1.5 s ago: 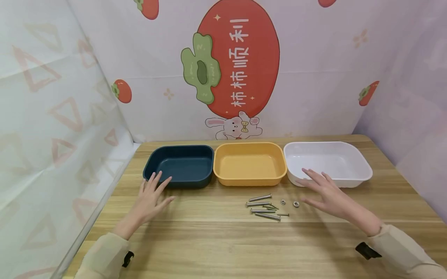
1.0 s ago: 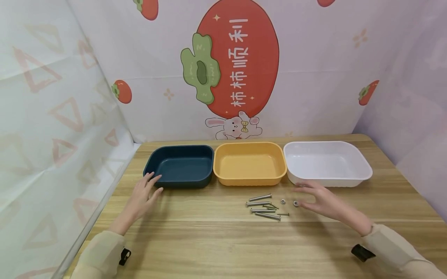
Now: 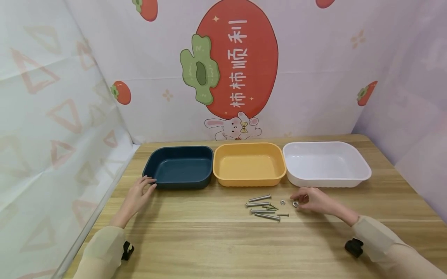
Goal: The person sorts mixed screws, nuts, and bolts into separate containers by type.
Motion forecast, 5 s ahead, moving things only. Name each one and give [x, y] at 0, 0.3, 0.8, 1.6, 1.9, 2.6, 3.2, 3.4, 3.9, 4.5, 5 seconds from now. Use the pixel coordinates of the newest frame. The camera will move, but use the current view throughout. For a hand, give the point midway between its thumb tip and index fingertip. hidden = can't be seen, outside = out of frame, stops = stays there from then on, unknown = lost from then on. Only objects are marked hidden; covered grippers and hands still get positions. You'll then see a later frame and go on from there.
large silver hex nut: [295, 204] [295, 204] [296, 202] [282, 196] [272, 194] [248, 189] [224, 187] [218, 182] [208, 176] [200, 173] [193, 175]
right hand: [295, 205] [295, 207] [296, 205] [283, 198] [272, 196] [248, 192] [223, 189] [217, 185] [205, 178] [198, 173] [200, 176]

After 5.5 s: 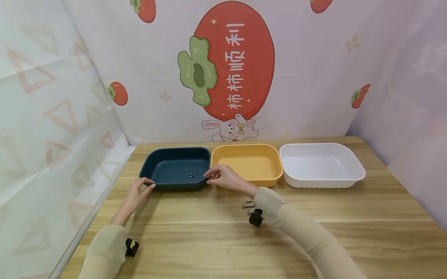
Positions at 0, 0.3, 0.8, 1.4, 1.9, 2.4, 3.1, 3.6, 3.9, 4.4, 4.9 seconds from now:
right hand: [206, 180] [212, 181] [225, 184] [244, 188] [261, 195] [272, 200] [280, 203] [279, 205] [280, 205] [280, 205] [277, 204]

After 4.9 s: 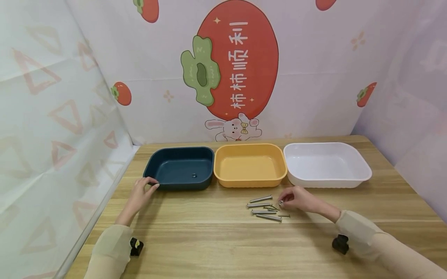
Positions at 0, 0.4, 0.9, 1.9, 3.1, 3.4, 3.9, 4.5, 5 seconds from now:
small silver hex nut: [281, 204] [275, 199] [265, 196] [237, 187] [210, 176] [207, 174] [204, 175] [207, 163] [207, 163]
right hand: [281, 205] [275, 201] [264, 198] [236, 189] [208, 177] [205, 175] [202, 173] [211, 174] [222, 176]

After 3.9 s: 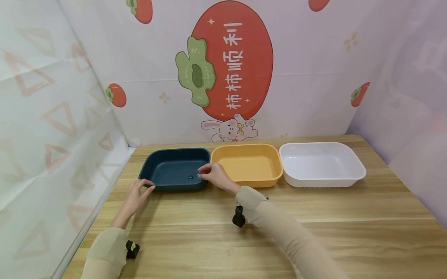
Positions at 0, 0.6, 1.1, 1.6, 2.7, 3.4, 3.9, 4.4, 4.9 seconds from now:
small silver hex nut: [199, 176] [202, 164] stops
left hand: [152, 187] [152, 187] [159, 185] [177, 179] [212, 179] [221, 181] [223, 183] stops
right hand: [198, 174] [207, 175] [217, 177] [232, 184] [259, 196] [266, 197] stops

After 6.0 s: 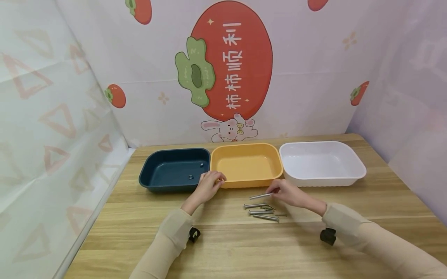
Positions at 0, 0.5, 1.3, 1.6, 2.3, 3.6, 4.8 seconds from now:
long silver bolt: [261, 195] [263, 187] [260, 175] [259, 175] [251, 159] stops
right hand: [270, 196] [272, 188] [268, 176] [266, 176] [264, 177] [256, 202] [253, 207]

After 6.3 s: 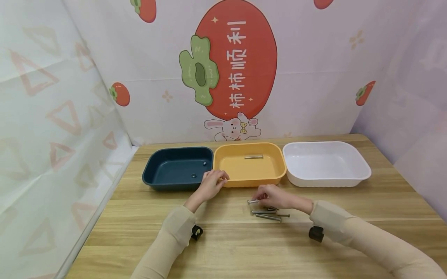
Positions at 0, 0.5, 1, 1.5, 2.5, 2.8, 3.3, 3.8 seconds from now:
long silver bolt: [259, 201] [262, 193] [262, 186] [260, 177] [259, 174] [259, 175] [253, 162] [253, 162]
right hand: [256, 203] [259, 196] [260, 188] [258, 179] [256, 175] [256, 176] [255, 176] [256, 183]

